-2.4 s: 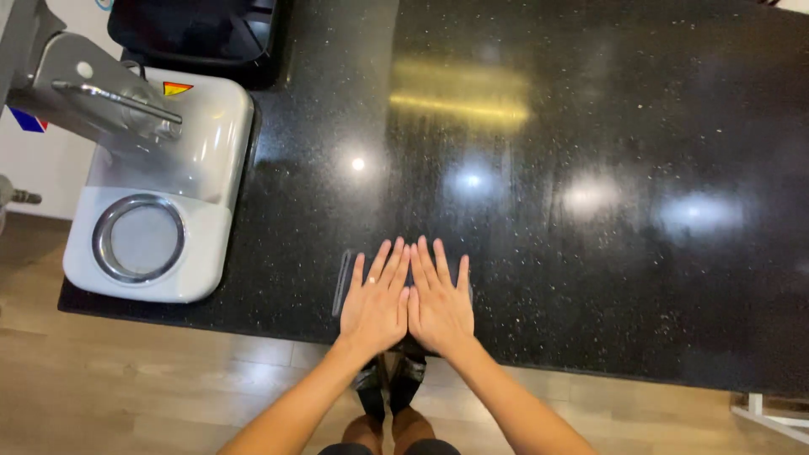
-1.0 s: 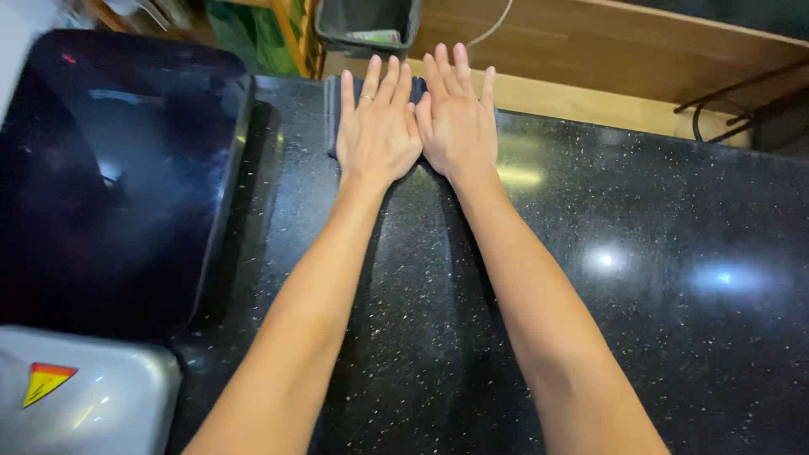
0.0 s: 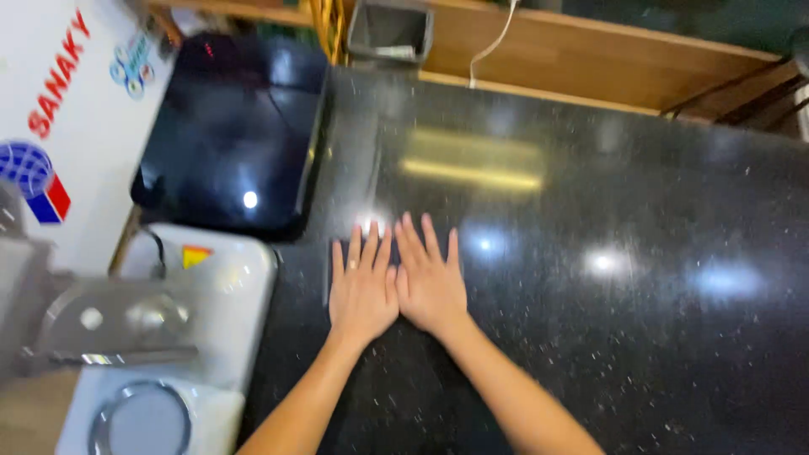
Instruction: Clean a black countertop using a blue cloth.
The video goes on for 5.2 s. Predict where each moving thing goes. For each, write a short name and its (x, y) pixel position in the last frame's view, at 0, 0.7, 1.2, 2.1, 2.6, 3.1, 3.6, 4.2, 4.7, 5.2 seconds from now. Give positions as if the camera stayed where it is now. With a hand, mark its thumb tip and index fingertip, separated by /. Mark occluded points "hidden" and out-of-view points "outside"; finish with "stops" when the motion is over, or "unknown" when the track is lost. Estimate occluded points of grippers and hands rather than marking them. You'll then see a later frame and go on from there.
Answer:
dark blue cloth: (394, 269) (384, 67) (382, 79) (401, 353) (403, 309) (421, 177) (427, 198) (415, 367) (425, 158) (418, 290)
left hand: (400, 264)/(390, 221) (386, 81)/(375, 35) (384, 85)/(378, 43) (405, 356)/(399, 313) (404, 303)/(406, 268) (420, 172)/(419, 138) (427, 196)/(425, 162) (418, 369)/(415, 325) (430, 150)/(426, 119) (419, 297)/(412, 257)
right hand: (404, 261)/(406, 217) (392, 79)/(396, 42) (391, 82)/(394, 40) (413, 353)/(418, 313) (410, 308)/(417, 270) (426, 173)/(431, 138) (432, 196)/(439, 160) (421, 371)/(426, 325) (435, 151)/(444, 118) (426, 294)/(436, 252)

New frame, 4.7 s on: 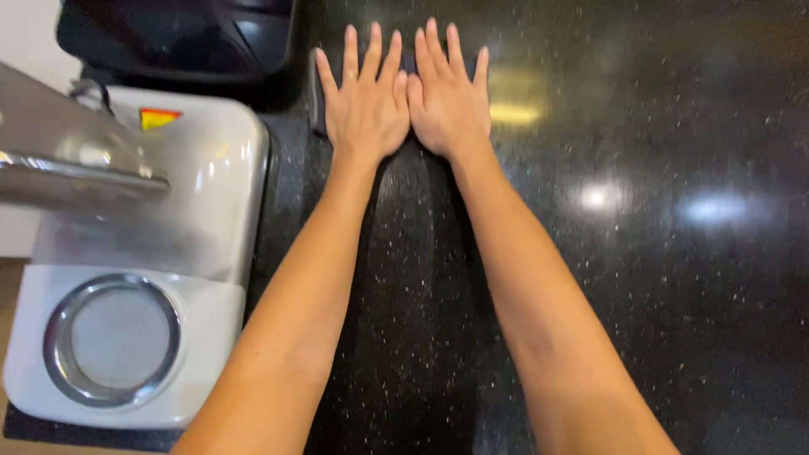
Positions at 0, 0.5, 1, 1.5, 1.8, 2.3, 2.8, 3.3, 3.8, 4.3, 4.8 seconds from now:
dark blue cloth: (399, 91) (396, 256) (379, 298) (393, 274) (427, 358) (429, 150) (449, 316) (459, 208) (463, 277) (474, 213) (505, 283)
left hand: (405, 80)/(397, 36) (398, 265)/(387, 219) (377, 299)/(379, 255) (393, 275)/(391, 230) (433, 362)/(427, 315) (433, 156)/(425, 116) (455, 324)/(449, 278) (459, 211)/(441, 164) (462, 288)/(451, 240) (477, 218)/(463, 172) (506, 282)/(498, 236)
right hand: (411, 81)/(422, 34) (406, 260)/(416, 211) (383, 304)/(390, 255) (404, 274)/(406, 228) (443, 362)/(439, 316) (440, 157)/(444, 116) (463, 325)/(465, 281) (474, 209)/(480, 169) (479, 279)/(476, 237) (495, 222)/(499, 181) (514, 286)/(515, 241)

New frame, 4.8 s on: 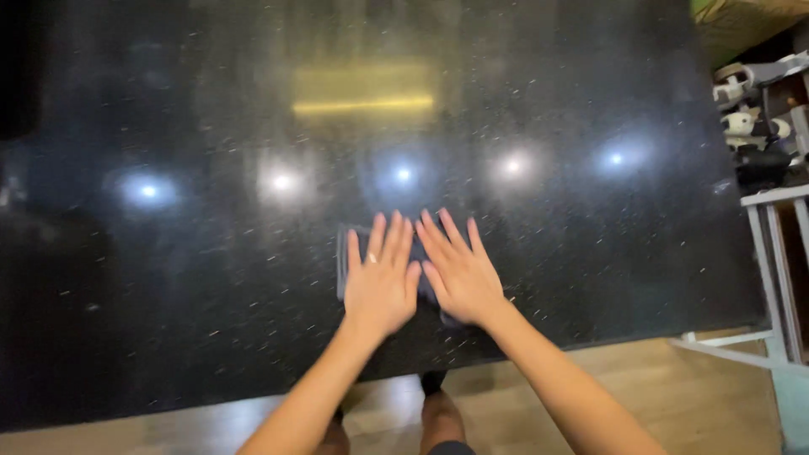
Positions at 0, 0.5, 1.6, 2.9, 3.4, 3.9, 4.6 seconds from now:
dark blue cloth: (416, 268) (411, 204) (412, 151) (80, 3) (313, 20) (493, 15) (516, 232)
left hand: (416, 267)/(404, 223) (411, 202)/(398, 154) (402, 144)/(408, 109) outside (300, 6)/outside (509, 6)/outside (512, 215)/(535, 169)
right hand: (425, 270)/(420, 226) (422, 210)/(425, 166) (416, 157)/(443, 116) outside (329, 15)/outside (511, 16)/outside (520, 243)/(548, 200)

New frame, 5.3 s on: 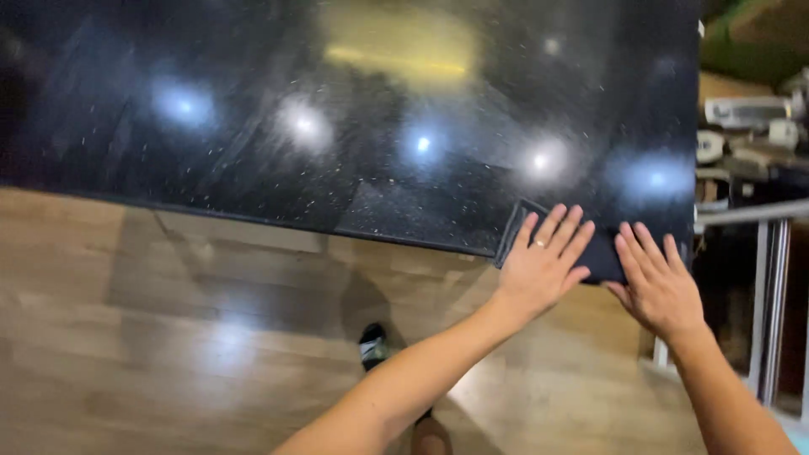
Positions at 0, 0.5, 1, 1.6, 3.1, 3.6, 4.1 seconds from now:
dark blue cloth: (594, 250) (450, 239) (200, 193) (129, 169) (453, 308) (476, 343) (582, 420)
left hand: (584, 274)/(586, 222) (432, 245)/(445, 219) (202, 212)/(179, 165) (142, 182)/(100, 152) (446, 316)/(462, 263) (476, 369)/(485, 307) (598, 422)/(594, 412)
right hand: (604, 285)/(616, 237) (476, 269)/(466, 221) (225, 222)/(206, 168) (147, 191)/(122, 133) (471, 312)/(492, 267) (486, 350)/(515, 295) (581, 424)/(563, 384)

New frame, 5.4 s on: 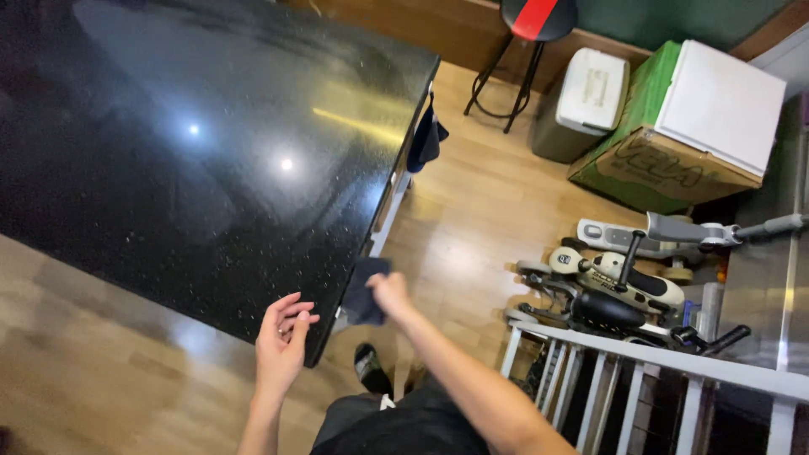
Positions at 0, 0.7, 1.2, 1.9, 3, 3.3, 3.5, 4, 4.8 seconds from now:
dark blue cloth: (367, 291) (350, 233) (386, 194) (396, 199) (397, 205) (277, 149) (240, 139) (384, 184) (251, 110)
left hand: (305, 313)/(298, 293) (318, 223)/(313, 211) (296, 199)/(290, 190) (283, 141)/(263, 142) (285, 158)/(256, 154) (288, 158)/(260, 159) (276, 162)/(246, 163) (299, 146)/(269, 150) (397, 134)/(355, 147)
right hand: (375, 275)/(376, 278) (348, 237)/(356, 208) (378, 192)/(379, 203) (394, 207)/(392, 187) (407, 212)/(375, 192) (283, 158)/(259, 134) (247, 149)/(229, 127) (393, 190)/(364, 169) (245, 110)/(237, 86)

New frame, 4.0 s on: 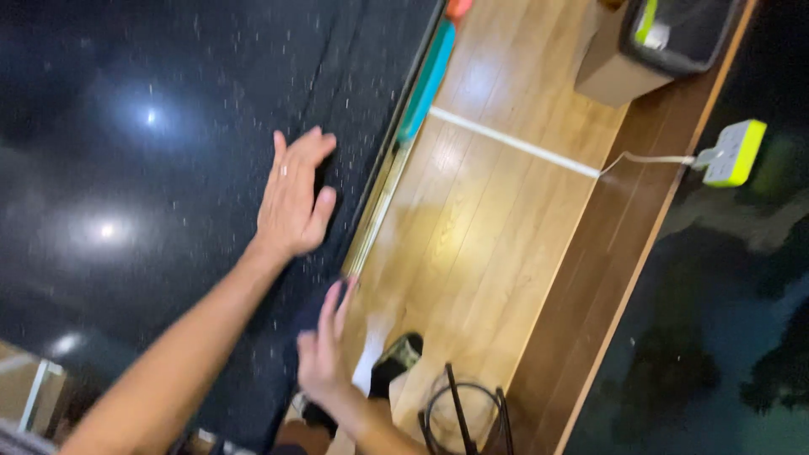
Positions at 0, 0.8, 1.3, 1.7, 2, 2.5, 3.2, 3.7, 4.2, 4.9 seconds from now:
dark blue cloth: (319, 310) (478, 78) (373, 301) (425, 64) outside (375, 221) outside outside (435, 20) (404, 159)
left hand: (336, 192)/(329, 144) (370, 340)/(354, 272) (295, 339)/(272, 302) (356, 14)/(360, 17) outside outside outside (384, 15)/(378, 17) (389, 15)/(376, 10) (395, 20)/(383, 29)
right hand: (313, 321)/(344, 277) (474, 72)/(515, 51) (357, 314)/(402, 276) (413, 69)/(454, 39) outside (371, 240)/(385, 196) outside outside outside (391, 187)/(419, 142)

